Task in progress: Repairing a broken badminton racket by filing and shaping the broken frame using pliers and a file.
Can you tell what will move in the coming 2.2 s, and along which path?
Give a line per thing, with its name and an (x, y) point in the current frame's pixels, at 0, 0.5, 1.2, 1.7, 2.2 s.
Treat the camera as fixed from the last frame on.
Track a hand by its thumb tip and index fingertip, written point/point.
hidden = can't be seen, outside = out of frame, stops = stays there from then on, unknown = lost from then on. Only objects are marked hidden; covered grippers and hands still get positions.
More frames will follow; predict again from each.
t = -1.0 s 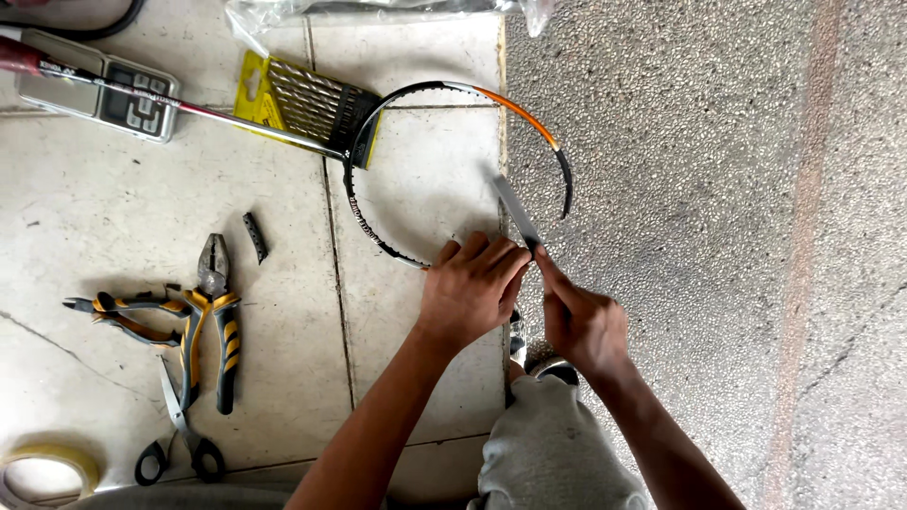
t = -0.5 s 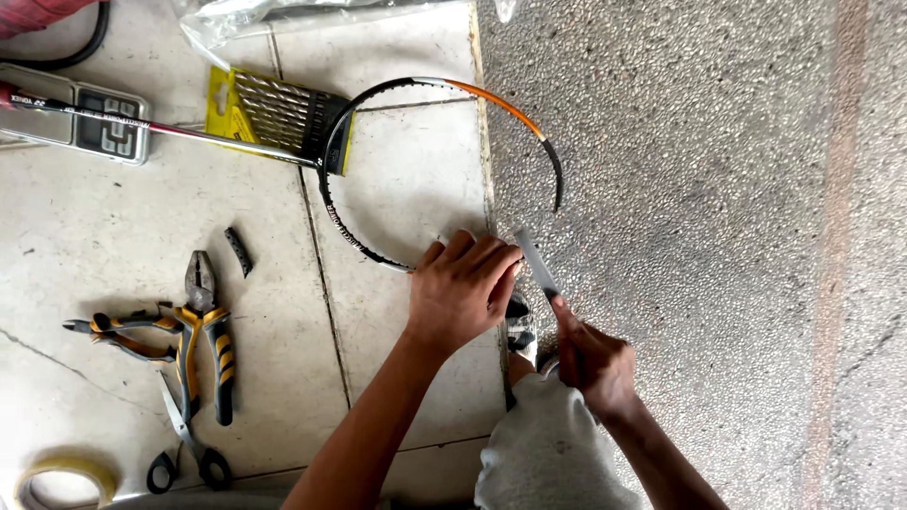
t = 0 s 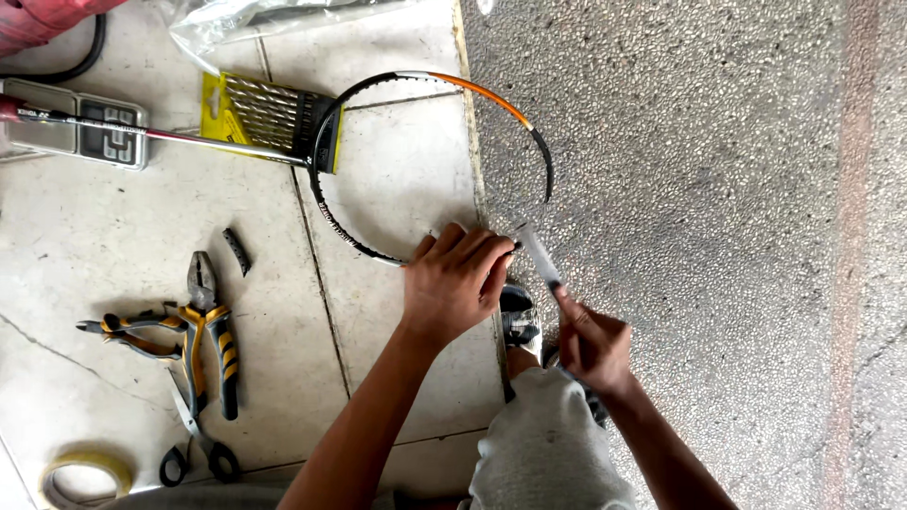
broken badminton racket with orange and black frame: (309, 163) (306, 164) (298, 167) (137, 254) (268, 222)
metal file with blue and black handle: (547, 275) (544, 266) (563, 46) (640, 131) (857, 410)
left hand: (503, 251)/(512, 246) (499, 253)/(509, 247) (498, 276)/(488, 271) (122, 239)/(172, 192) (339, 195)/(349, 169)
right hand: (571, 315)/(560, 292) (569, 308)/(556, 283) (547, 143)/(562, 127) (599, 282)/(612, 241) (789, 506)/(801, 413)

